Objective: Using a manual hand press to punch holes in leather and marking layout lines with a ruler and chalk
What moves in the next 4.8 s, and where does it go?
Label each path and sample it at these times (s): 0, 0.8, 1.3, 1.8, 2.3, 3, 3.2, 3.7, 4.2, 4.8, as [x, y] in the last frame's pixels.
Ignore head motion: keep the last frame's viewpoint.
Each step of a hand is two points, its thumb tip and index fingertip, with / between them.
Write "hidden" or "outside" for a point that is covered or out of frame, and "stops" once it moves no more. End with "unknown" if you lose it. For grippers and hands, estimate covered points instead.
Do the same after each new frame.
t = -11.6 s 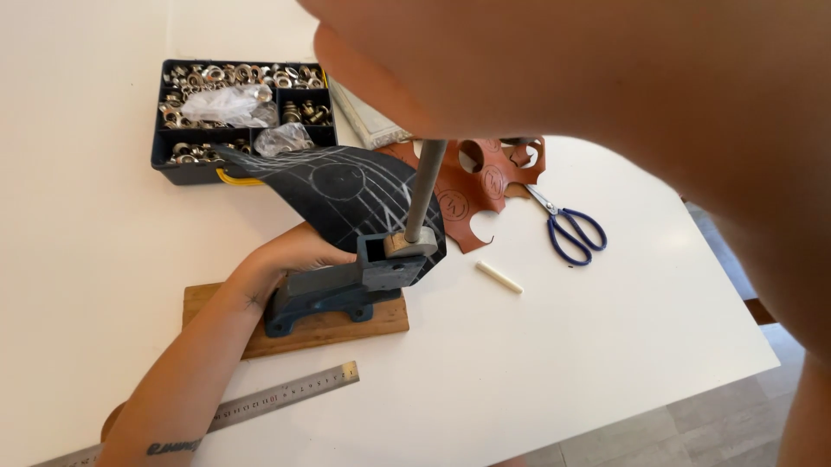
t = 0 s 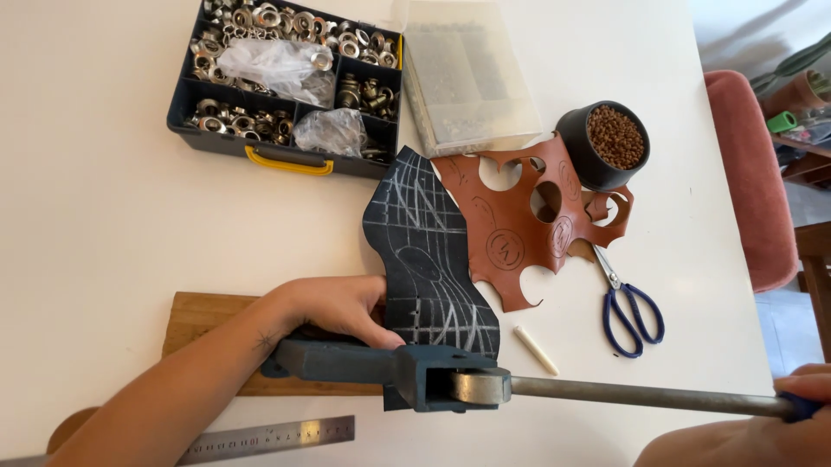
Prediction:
black leather piece with chalk lines: [426, 266] [427, 267] [425, 264] [425, 245] [307, 117] outside outside outside outside outside
manual lever hand press: [409, 374] [403, 363] [400, 356] [375, 395] outside [390, 369] stops
left hand: [406, 347]/[393, 341] [398, 339]/[383, 332] [397, 336]/[409, 326] [406, 271]/[407, 280] [200, 189]/[169, 189] outside outside outside outside outside
right hand: outside/[792, 377] [803, 386]/[758, 370] outside/[798, 377] unknown

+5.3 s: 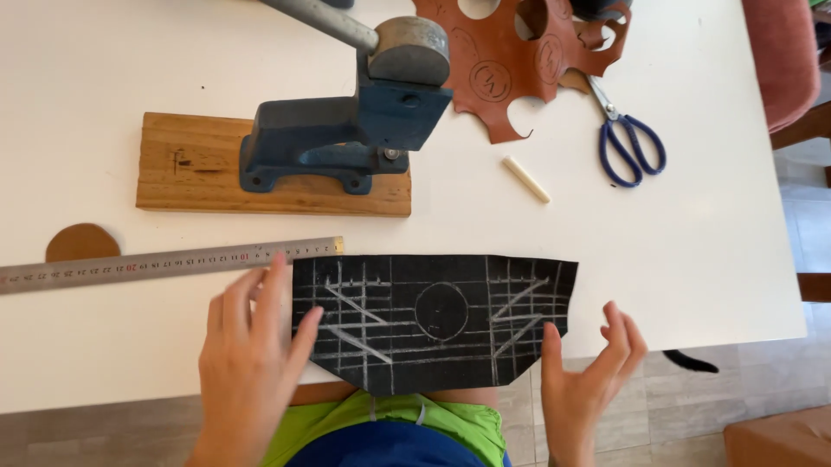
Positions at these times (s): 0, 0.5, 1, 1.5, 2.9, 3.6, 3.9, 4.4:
black leather piece with chalk lines: [435, 319] [465, 301] [442, 309] [437, 316] [439, 315] [427, 322] stops
left hand: [321, 313]/[297, 264] [348, 326]/[325, 292] [343, 324]/[323, 291] [346, 326]/[340, 292] [348, 326]/[319, 295] [336, 331]/[311, 300] [335, 329]/[309, 300] [338, 324]/[308, 291]
right hand: [540, 328]/[584, 304] [357, 357]/[379, 286] [326, 366]/[347, 289] [459, 327]/[473, 300] [515, 312]/[525, 297] [493, 328]/[519, 282] [498, 327]/[530, 281] [546, 308]/[594, 273]

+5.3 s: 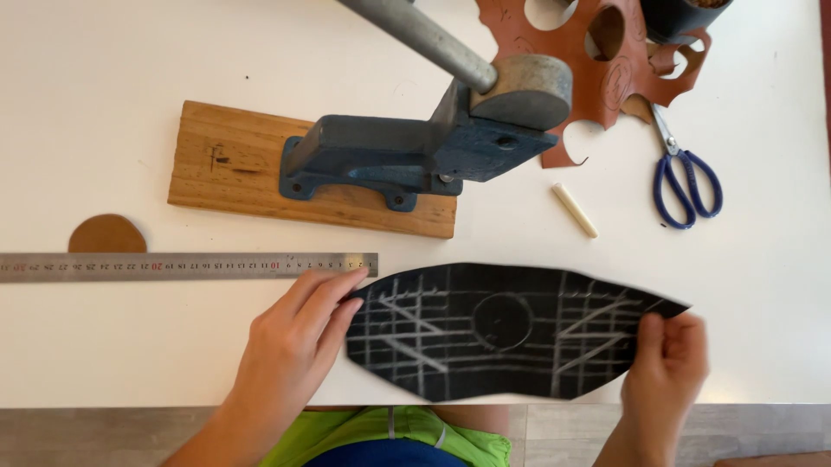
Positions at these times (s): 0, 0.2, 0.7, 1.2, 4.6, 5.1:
black leather piece with chalk lines: [501, 328] [552, 277] [567, 239] [531, 236] [540, 226] [535, 226]
manual lever hand press: [422, 145] [422, 145] [422, 145] [422, 145] [434, 149] [446, 131]
left hand: [353, 298]/[358, 268] [379, 265]/[384, 239] [426, 240]/[425, 239] [413, 184]/[387, 228] [425, 190]/[403, 237] outside/[313, 61]
right hand: [653, 316]/[654, 318] [711, 261]/[710, 262] [695, 226]/[691, 223] [738, 29]/outside outside outside

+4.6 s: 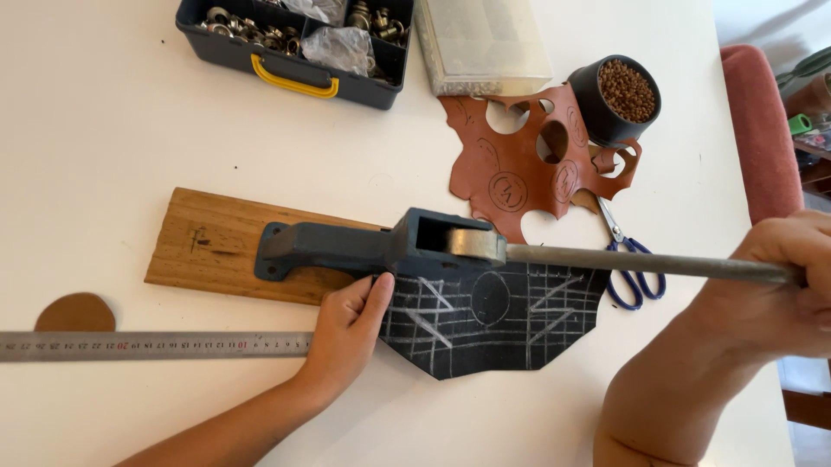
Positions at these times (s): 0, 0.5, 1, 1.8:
black leather piece with chalk lines: [491, 314] [486, 315] [486, 315] [494, 292]
manual lever hand press: [390, 249] [388, 244] [380, 253] [384, 273]
left hand: [386, 276]/[364, 321] [278, 116]/[282, 176] [411, 212]/[390, 223] [397, 260]/[374, 252]
right hand: outside outside outside [799, 278]/[800, 269]

